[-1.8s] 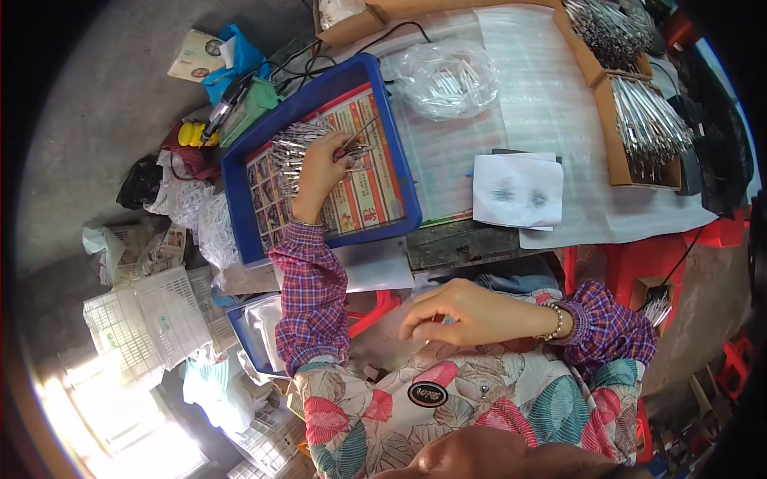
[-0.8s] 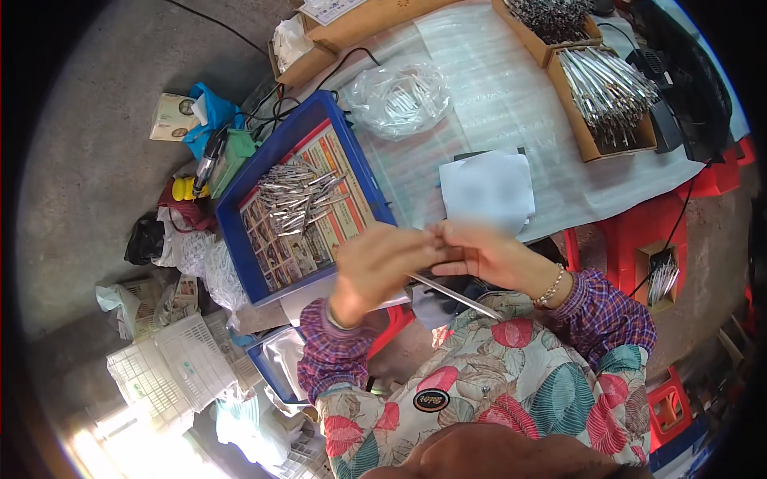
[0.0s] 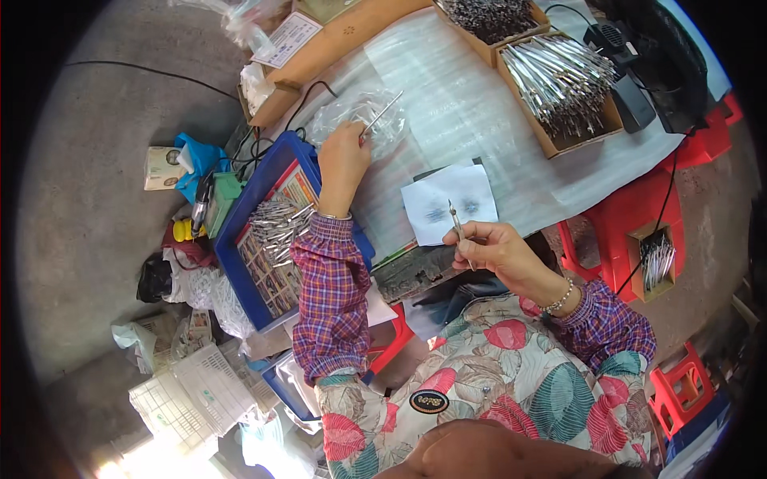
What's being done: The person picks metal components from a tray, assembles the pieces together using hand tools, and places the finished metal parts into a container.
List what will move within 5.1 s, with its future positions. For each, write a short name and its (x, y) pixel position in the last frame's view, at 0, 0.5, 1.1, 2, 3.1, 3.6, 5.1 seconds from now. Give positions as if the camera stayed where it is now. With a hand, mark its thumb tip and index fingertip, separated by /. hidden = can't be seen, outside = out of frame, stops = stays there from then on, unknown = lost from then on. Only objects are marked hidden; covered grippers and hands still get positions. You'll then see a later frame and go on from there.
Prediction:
red-handled screwdriver: (370, 125) (353, 109) (390, 222) (446, 250) (382, 240) (414, 228) (387, 244)
slim pointed metal part: (460, 235) (459, 238) (458, 235) (464, 236) (453, 221) (464, 207) (680, 253)
small white plastic insert: hidden hidden (441, 244) (458, 242) hidden hidden hidden
left hand: (366, 139)/(366, 135) (358, 131)/(355, 118) (429, 251)/(418, 243) (450, 258)/(447, 242) (407, 234)/(404, 226) (442, 223)/(442, 216) (380, 246)/(378, 226)
right hand: (459, 244)/(446, 242) (461, 244)/(446, 238) (457, 242)/(446, 235) (465, 241)/(457, 235) (469, 223)/(463, 214) (467, 214)/(461, 203) (683, 259)/(690, 255)

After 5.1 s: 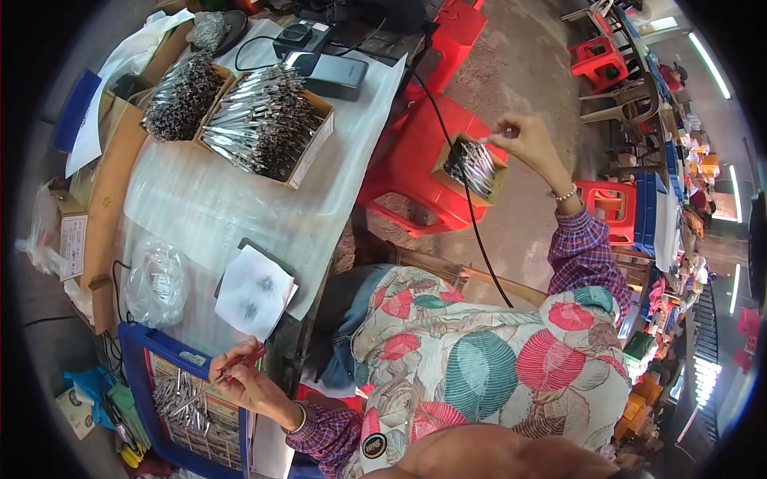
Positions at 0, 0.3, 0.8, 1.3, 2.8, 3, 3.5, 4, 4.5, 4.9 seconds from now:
red-handled screwdriver: (237, 365) (240, 363) (242, 357) (250, 400) (181, 382) (179, 382) (245, 389) (316, 376) (272, 358) (203, 319)
slim pointed metal part: (482, 141) (473, 174) hidden hidden hidden hidden hidden hidden hidden hidden
slim pointed metal part: hidden hidden hidden hidden hidden hidden hidden (270, 325) (286, 283) (294, 289)
left hand: (233, 372)/(222, 356) (239, 368)/(227, 351) (269, 345)/(263, 339) (276, 382)/(263, 375) (193, 393)/(185, 387) (190, 391)/(183, 386) (238, 399)/(223, 392) (306, 380)/(296, 378) (281, 370)/(269, 362) (216, 338)/(210, 330)
right hand: (489, 142)/(493, 133) (476, 186)/(479, 179) (388, 197)/(379, 219) outside (328, 411)/(321, 410) (330, 408)/(323, 406) (272, 359)/(272, 367) (265, 287)/(259, 300) (282, 290)/(269, 279) (294, 283)/(280, 289)

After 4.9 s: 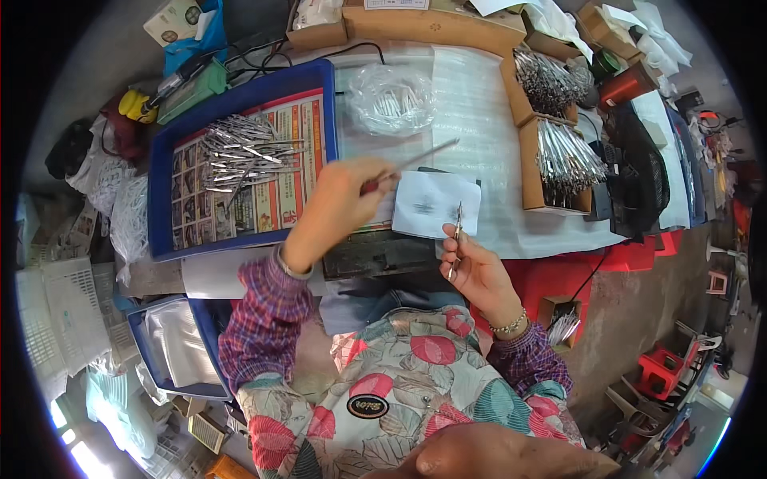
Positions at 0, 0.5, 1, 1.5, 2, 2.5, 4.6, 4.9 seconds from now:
red-handled screwdriver: (405, 165) (395, 104) (398, 83) (417, 127) (392, 206) (400, 232) (396, 194) (416, 206)
slim pointed metal part: (455, 242) (456, 246) (456, 243) (461, 249) (448, 247) (447, 247) (446, 211) (448, 219)
small white plastic insert: hidden hidden hidden (406, 135) (431, 242) (425, 249) hidden hidden
left hand: (389, 184)/(394, 175) (378, 110)/(391, 103) (384, 98)/(389, 92) (393, 160)/(420, 137) (424, 240)/(424, 234) (404, 256)/(407, 247) (405, 194)/(408, 187) (435, 217)/(436, 210)
right hand: (464, 241)/(445, 229) (464, 245)/(445, 238) (463, 242)/(445, 237) (461, 247)/(450, 237) (450, 250)/(438, 242) (449, 250)/(441, 239) (451, 217)/(455, 210) (448, 220)/(452, 210)

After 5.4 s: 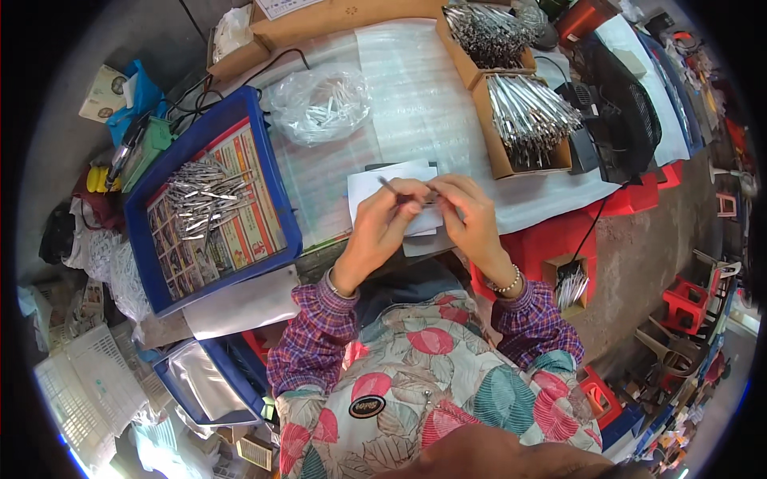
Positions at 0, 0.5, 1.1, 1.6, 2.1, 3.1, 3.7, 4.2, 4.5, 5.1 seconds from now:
red-handled screwdriver: (399, 194) (317, 229) (303, 233) (307, 235) (327, 232) (226, 258) (242, 169) (226, 209) (370, 301) (338, 92)
slim pointed metal part: (434, 195) (399, 211) (587, 289) (560, 291) (565, 297) hidden hidden hidden hidden hidden
slim pointed metal part: hidden hidden hidden hidden hidden hidden hidden hidden (378, 251) (402, 242)
left hand: (416, 205)/(417, 199) (318, 231)/(315, 209) (319, 240)/(322, 219) (326, 242)/(327, 221) (344, 243)/(345, 223) (265, 263)/(267, 253) (239, 190)/(242, 176) (236, 201)/(242, 186) (364, 282)/(390, 268) (327, 116)/(328, 104)
right hand: (443, 200)/(434, 186) (408, 216)/(416, 212) (588, 291)/(593, 291) (553, 300)/(557, 296) (558, 309)/(560, 305) outside (305, 412)/(276, 405) (357, 291)/(344, 293) (388, 236)/(363, 244) (405, 249)/(389, 253)

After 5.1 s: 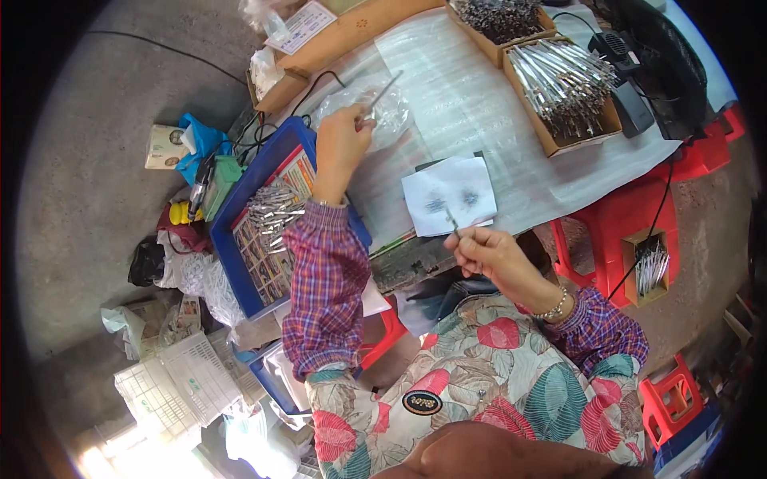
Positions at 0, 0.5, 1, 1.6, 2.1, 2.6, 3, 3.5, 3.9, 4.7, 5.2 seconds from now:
red-handled screwdriver: (372, 104) (367, 95) (399, 205) (438, 242) (439, 242) (443, 248) (457, 261) (446, 255) (427, 245) (347, 285) (417, 215)
slim pointed metal part: (458, 235) (464, 242) (466, 234) (463, 239) (470, 234) (471, 229) (470, 230) (468, 233) (465, 228) (446, 206) (469, 189)
small white plastic insert: hidden hidden (450, 231) (464, 237) (465, 234) (465, 231) (465, 235) (463, 238) (455, 233) hidden hidden
left hand: (368, 128)/(367, 117) (365, 118)/(369, 100) (436, 234)/(431, 223) (444, 248)/(447, 236) (446, 245)/(450, 233) (451, 247)/(452, 235) (455, 257)/(458, 241) (449, 252)/(448, 241) (437, 245)/(438, 236) (400, 249)/(402, 240) (447, 211)/(449, 213)
right hand: (461, 241)/(448, 247) (465, 247)/(451, 248) (468, 235)/(456, 229) (466, 241)/(456, 229) (472, 238)/(462, 226) (470, 234)/(461, 226) (469, 236)/(460, 229) (468, 237)/(459, 234) (473, 252)/(466, 238) (463, 213)/(455, 201) (480, 193)/(469, 178)

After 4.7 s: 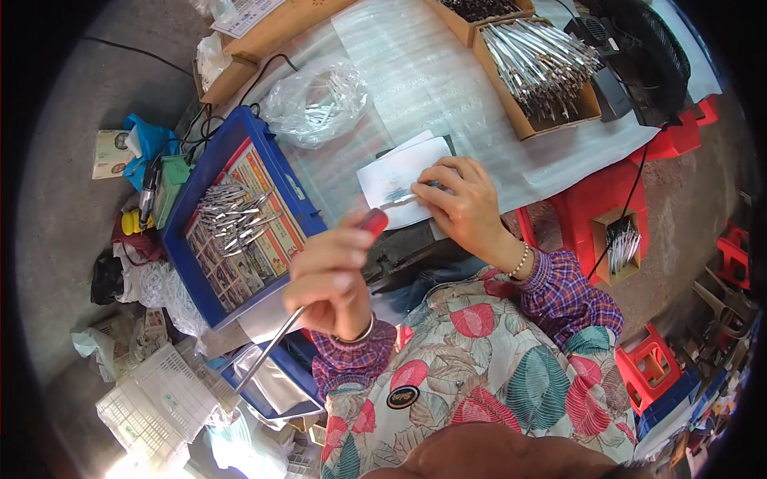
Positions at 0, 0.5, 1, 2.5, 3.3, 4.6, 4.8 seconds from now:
red-handled screwdriver: (312, 299) (382, 211) (335, 214) (345, 226) (360, 233) (325, 272) (269, 283)
slim pointed metal part: (411, 196) (436, 178) (417, 198) (613, 251) hidden hidden hidden
left hand: (367, 253)/(369, 243) (415, 205)/(418, 207) (374, 209)/(370, 194) (372, 231)/(370, 212) (389, 238)/(384, 221) (363, 271)/(359, 263) (306, 275)/(305, 270)
right hand: (429, 203)/(421, 191) (448, 182)/(436, 167) (425, 204)/(423, 189) (608, 259)/(611, 256) (616, 241)/(614, 236) outside outside

